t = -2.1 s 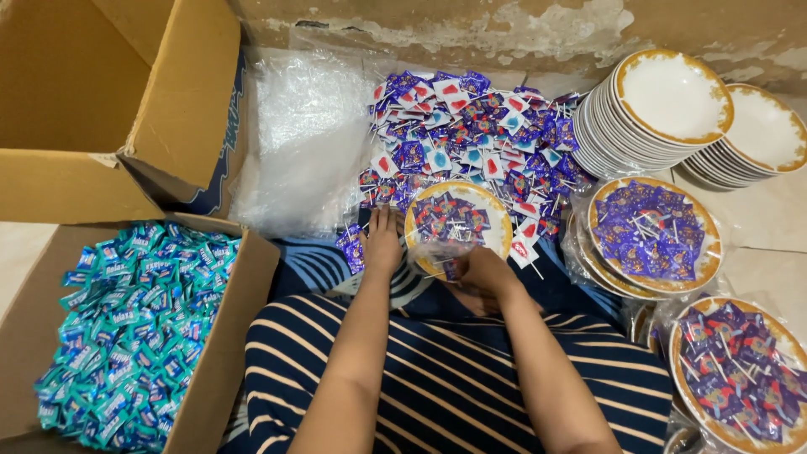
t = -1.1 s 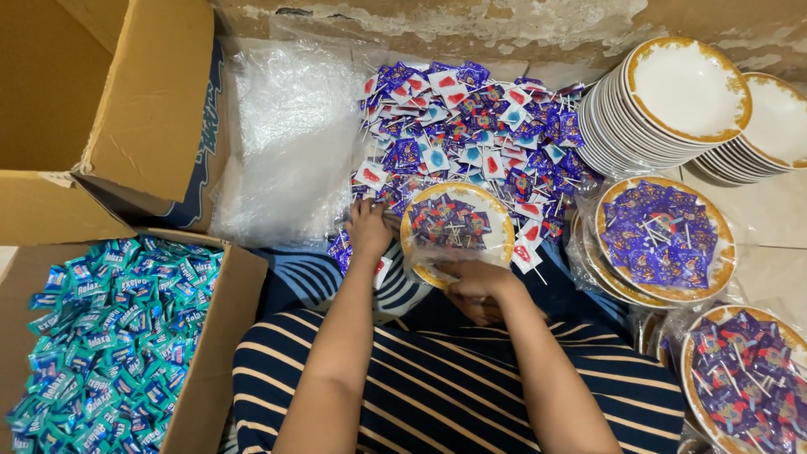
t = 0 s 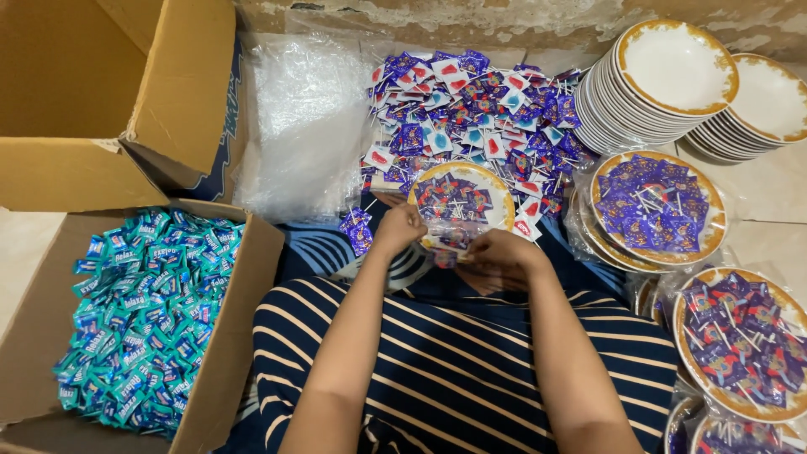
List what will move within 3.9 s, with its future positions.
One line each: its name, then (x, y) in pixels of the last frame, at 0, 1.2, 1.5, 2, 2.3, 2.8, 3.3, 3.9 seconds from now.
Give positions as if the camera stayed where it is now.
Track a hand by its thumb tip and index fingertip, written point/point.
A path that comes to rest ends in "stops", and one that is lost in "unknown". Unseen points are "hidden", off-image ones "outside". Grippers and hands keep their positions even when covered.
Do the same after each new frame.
gold-rimmed plate of lollipops in clear plastic bag: (462, 212) (459, 199) (458, 196) (453, 193) (453, 193) (454, 194) (453, 196) (449, 202)
blue lollipop in purple and white wrapper: hidden hidden hidden (472, 201) (466, 220) hidden hidden hidden
red lollipop in purple and white wrapper: hidden hidden hidden hidden hidden (523, 200) (540, 210) (477, 222)
left hand: (425, 231)/(417, 231) (448, 251)/(462, 230) (449, 249)/(460, 225) (428, 213)/(433, 209) (426, 223)/(428, 213) (422, 224)/(401, 193) (427, 220)/(403, 187) (427, 239)/(398, 199)
right hand: (469, 262)/(467, 262) (516, 180)/(521, 153) (521, 187)/(527, 183) (481, 209)/(476, 199) (473, 234)/(471, 223) (516, 201)/(518, 194) (515, 219)/(529, 210) (478, 234)/(482, 224)

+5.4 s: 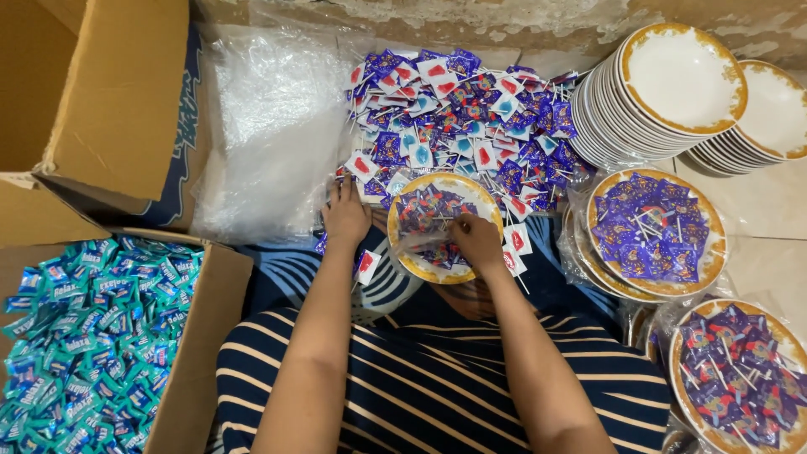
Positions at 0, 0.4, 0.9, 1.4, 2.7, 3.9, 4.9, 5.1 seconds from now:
blue lollipop in purple and white wrapper: hidden hidden (418, 227) (417, 250) hidden hidden hidden hidden
purple-wrapped lollipop: hidden hidden hidden hidden hidden (372, 215) (429, 247) (429, 248)
left hand: (366, 206)/(355, 184) (372, 210)/(364, 181) (413, 232)/(414, 221) (415, 257)/(416, 248) (389, 220)/(384, 202) (366, 199)/(355, 197) (411, 254)/(425, 230) (408, 255)/(423, 229)
right hand: (448, 226)/(450, 228) (448, 230)/(448, 230) (449, 238)/(445, 234) (460, 260)/(462, 246) (443, 246)/(442, 239) (441, 242)/(442, 235) (448, 259)/(450, 259) (441, 257)/(447, 258)

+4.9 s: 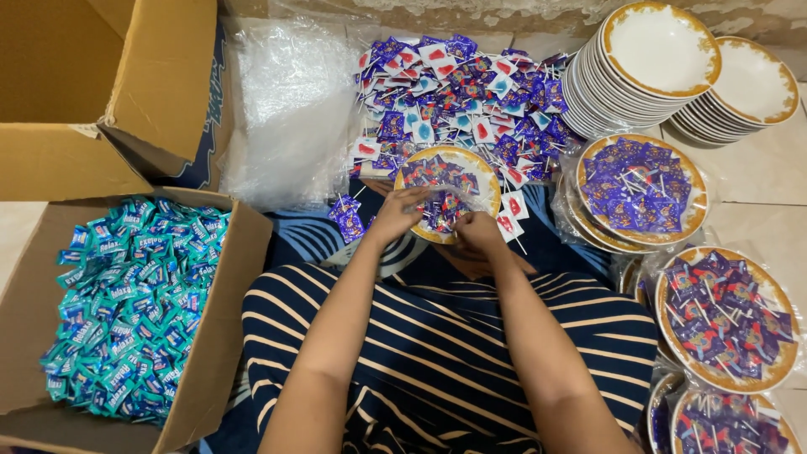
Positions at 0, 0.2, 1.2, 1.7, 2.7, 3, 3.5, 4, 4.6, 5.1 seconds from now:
left hand: (419, 215)/(431, 192) (416, 213)/(430, 191) (419, 191)/(422, 192) (427, 161)/(426, 142) (429, 184)/(432, 171) (432, 188)/(431, 178) (394, 192)/(396, 189) (413, 169)/(415, 166) (409, 144)/(410, 131) (416, 178)/(413, 170)
right hand: (454, 224)/(455, 226) (447, 223)/(452, 226) (444, 214)/(449, 203) (454, 198)/(455, 200) (462, 183)/(460, 159) (456, 203)/(457, 200) (484, 230)/(483, 227) (466, 211)/(469, 205) (461, 193)/(463, 197) (484, 191)/(480, 188)

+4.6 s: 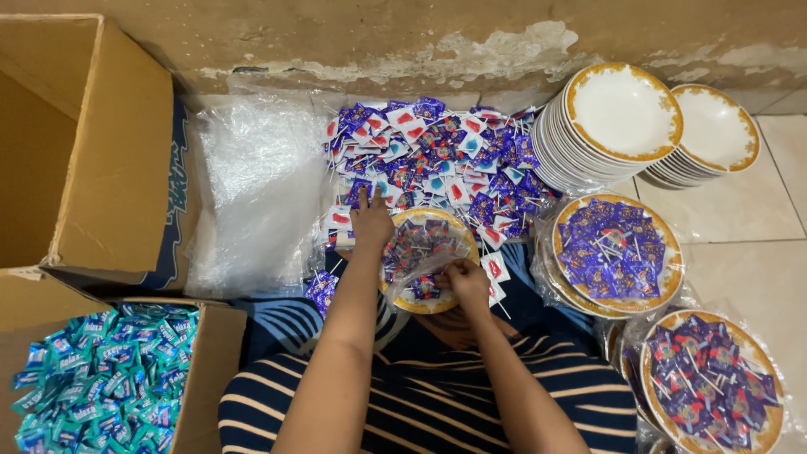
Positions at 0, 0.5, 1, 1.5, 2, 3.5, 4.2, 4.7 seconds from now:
purple-wrapped lollipop: hidden (378, 259) (418, 311) hidden hidden hidden hidden hidden
red lollipop in purple and white wrapper: hidden hidden hidden hidden hidden hidden (346, 244) (352, 265)
left hand: (382, 219)/(383, 203) (390, 261)/(387, 253) (379, 293)/(379, 284) (377, 284)/(373, 276) (364, 244)/(365, 217) (368, 254)/(368, 233) (344, 246)/(344, 239) (347, 264)/(338, 256)
right hand: (438, 269)/(440, 268) (459, 272)/(456, 266) (440, 327)/(437, 327) (444, 288)/(449, 280) (433, 280)/(440, 277) (424, 293)/(424, 285) (428, 291)/(428, 286) (440, 291)/(439, 287)

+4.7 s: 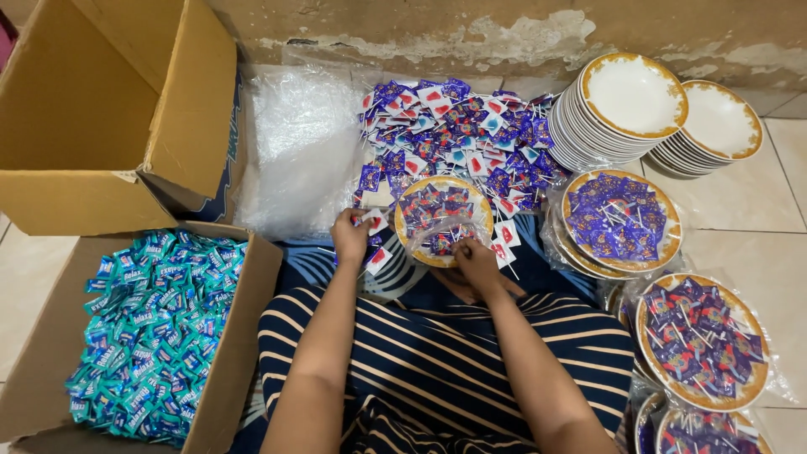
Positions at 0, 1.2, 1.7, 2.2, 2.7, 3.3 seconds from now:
red lollipop in purple and white wrapper: (375, 222) (404, 242) (395, 232) (411, 242) (425, 254) hidden
left hand: (370, 220)/(363, 213) (406, 237)/(404, 232) (394, 237)/(382, 217) (408, 244)/(402, 227) (412, 251)/(410, 243) (391, 238)/(389, 228)
right hand: (453, 250)/(453, 247) (442, 250)/(449, 252) (450, 253)/(451, 261) (448, 245)/(448, 252) (449, 262)/(443, 262) (452, 248)/(453, 241)

